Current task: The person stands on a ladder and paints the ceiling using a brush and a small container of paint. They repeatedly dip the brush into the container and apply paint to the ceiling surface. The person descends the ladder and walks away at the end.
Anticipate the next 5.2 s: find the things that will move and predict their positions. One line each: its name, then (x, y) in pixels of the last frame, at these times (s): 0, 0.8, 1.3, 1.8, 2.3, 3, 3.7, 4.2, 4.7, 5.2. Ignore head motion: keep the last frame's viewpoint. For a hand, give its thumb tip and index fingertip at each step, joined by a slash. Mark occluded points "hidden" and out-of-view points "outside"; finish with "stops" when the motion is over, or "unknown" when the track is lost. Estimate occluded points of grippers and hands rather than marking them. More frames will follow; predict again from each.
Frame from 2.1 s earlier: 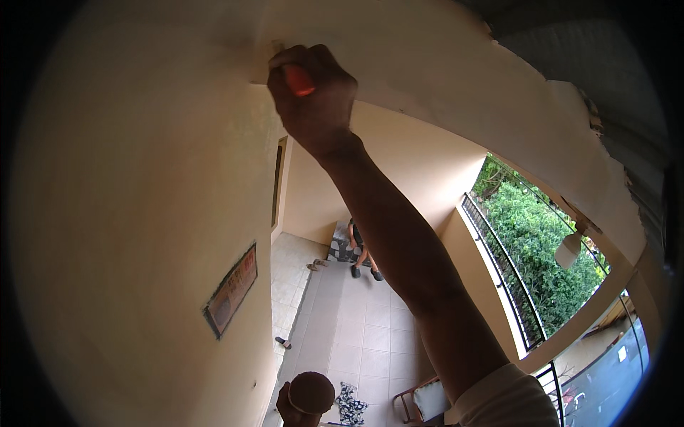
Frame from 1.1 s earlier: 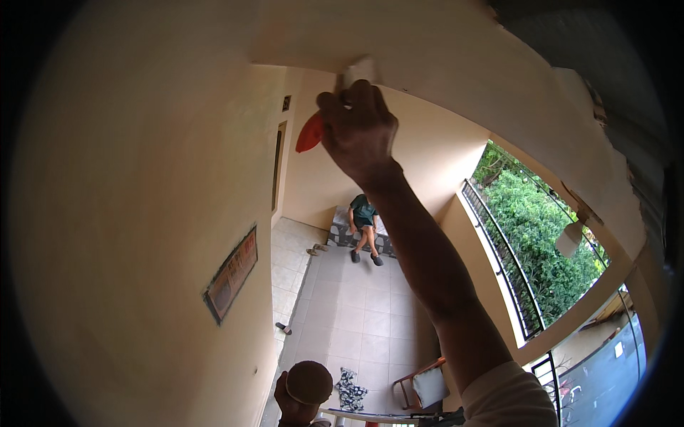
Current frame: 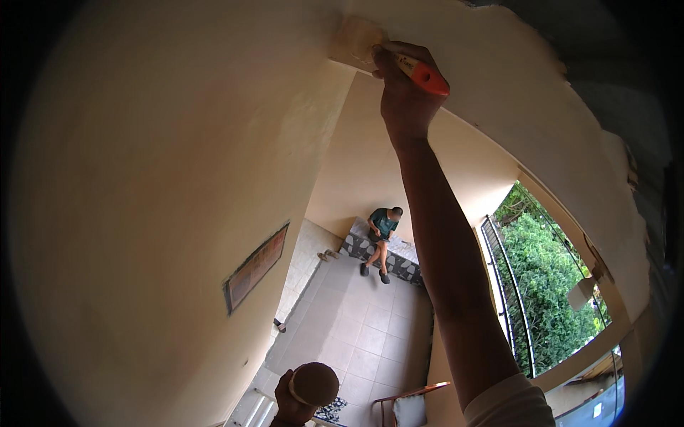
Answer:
paintbrush with red-tipped wooden handle: (388, 58) (380, 80) (400, 28) (512, 96) (503, 67) (349, 7) outside (418, 2) (568, 106) (583, 152)
right hand: (377, 55)/(384, 52) (394, 99)/(386, 96) (414, 48)/(403, 41) (493, 95)/(499, 87) (503, 65)/(515, 64) (374, 5)/outside outside outside (566, 104)/(572, 101) (581, 149)/(582, 149)

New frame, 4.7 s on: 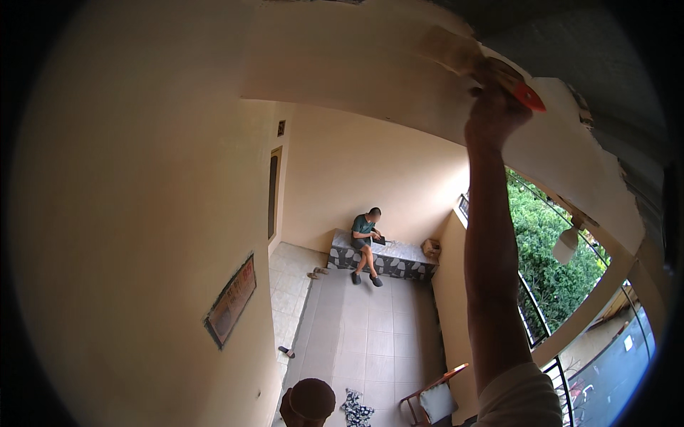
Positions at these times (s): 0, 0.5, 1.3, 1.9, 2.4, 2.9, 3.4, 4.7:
paintbrush with red-tipped wooden handle: (483, 67) (515, 108) (515, 115) (351, 96) (573, 198) (551, 182) (517, 157) (589, 215)
small paint-coated cup: hidden (320, 406) (309, 408) (301, 410) (315, 402) (333, 397) (338, 399) (344, 401)
right hand: (480, 66)/(487, 61) (513, 107)/(513, 106) (500, 101)/(508, 99) (345, 90)/(354, 89) (561, 185)/(565, 183) (550, 185)/(553, 182) (516, 163)/(520, 155) (583, 213)/(586, 211)

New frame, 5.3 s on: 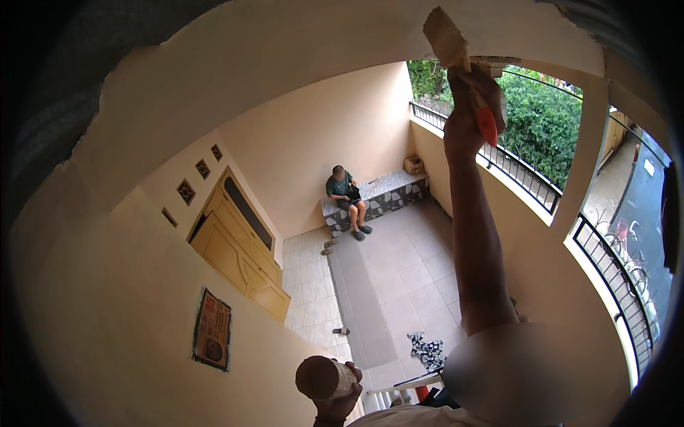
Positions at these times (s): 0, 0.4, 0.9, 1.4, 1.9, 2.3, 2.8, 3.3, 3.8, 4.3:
paintbrush with red-tipped wooden handle: (464, 73) (449, 104) (455, 75) (461, 64) (498, 63) (417, 225) (452, 333) (416, 273) (303, 95) (174, 194)
small paint-coated cup: (324, 379) (325, 376) (323, 378) (322, 376) (327, 377) (340, 371) (361, 378) (356, 379) (319, 389) (334, 389)
left hand: (313, 375)/(330, 363) (314, 373)/(334, 360) (313, 374)/(331, 361) (312, 374)/(330, 361) (345, 380)/(348, 361) (320, 367)/(339, 353) (361, 381)/(369, 362) (343, 380)/(361, 359) (325, 391)/(324, 372) (312, 388)/(327, 372)
right hand: (446, 79)/(454, 76) (443, 110)/(450, 108) (470, 82)/(462, 76) (452, 63)/(457, 58) (488, 56)/(494, 52) (413, 228)/(424, 221) (466, 326)/(460, 326) (424, 271)/(430, 266) (312, 98)/(317, 86) (188, 204)/(176, 208)

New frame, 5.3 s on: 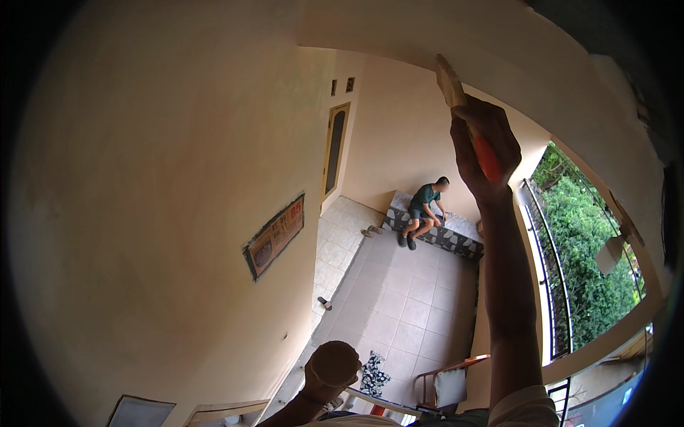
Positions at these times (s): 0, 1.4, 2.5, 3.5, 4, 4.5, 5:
paintbrush with red-tipped wooden handle: (465, 112) (472, 360) (493, 372) (507, 392) (513, 388) (503, 383) (486, 376)
small paint-coated cup: (335, 365) (370, 371) (382, 373) (407, 380) (426, 379) (421, 377) (402, 389)
left hand: (315, 350)/(344, 348) (382, 391)/(382, 360) (375, 360)/(395, 359) (415, 385)/(423, 376) (416, 360)/(435, 364) (413, 361)/(429, 365) (401, 371)/(417, 375)
right hand: (460, 117)/(464, 112) (484, 364)/(480, 358) (509, 377)/(505, 370) (520, 397)/(521, 393) (518, 392)/(527, 382) (521, 390)/(519, 383) (503, 396)/(499, 389)

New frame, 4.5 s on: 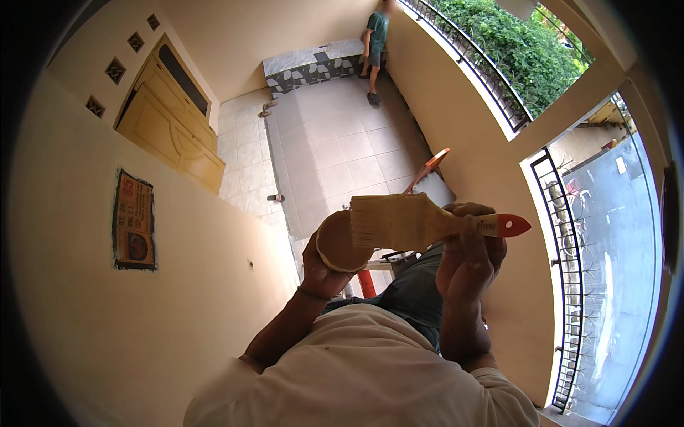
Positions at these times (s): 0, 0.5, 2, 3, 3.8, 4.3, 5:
paintbrush with red-tipped wooden handle: (436, 222) (423, 203) (304, 241) (280, 238) (274, 226) (290, 219) (307, 206)
small paint-coated cup: (345, 241) (338, 264) (283, 268) (260, 265) (253, 258) (263, 246) (279, 231)
left hand: (321, 231)/(347, 222) (320, 247)/(346, 238) (273, 256)/(298, 238) (249, 253)/(275, 234) (239, 237)/(272, 222) (259, 225)/(285, 213) (278, 202)/(307, 201)
right hand: (473, 224)/(465, 212) (463, 221)/(453, 213) (474, 272)/(472, 277) (468, 278)/(465, 286) (472, 269)/(471, 280) (474, 273)/(469, 285) (477, 278)/(471, 290)

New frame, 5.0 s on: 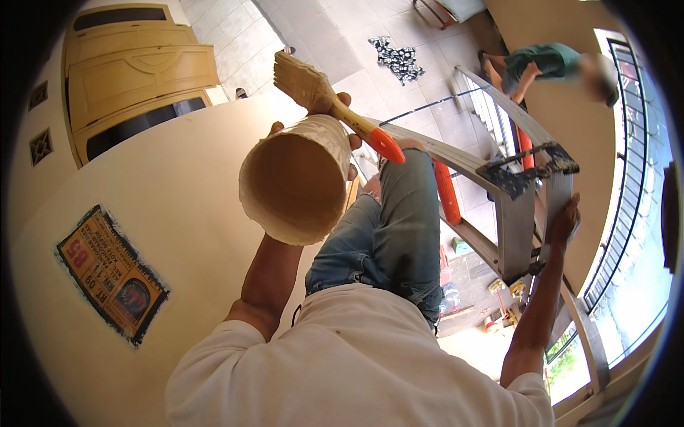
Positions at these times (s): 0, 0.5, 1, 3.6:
paintbrush with red-tipped wooden handle: (335, 107) (330, 90) (349, 82) (315, 75)
small paint-coated cup: (296, 181) (303, 145) (323, 118) (319, 95)
left hand: (271, 123)/(332, 95) (284, 107)/(327, 84) (319, 95)/(339, 74) (302, 90)/(316, 77)
right hand: (578, 193)/(565, 198) (581, 208)/(581, 207) (584, 226)/(590, 226) (457, 215)/(466, 224)

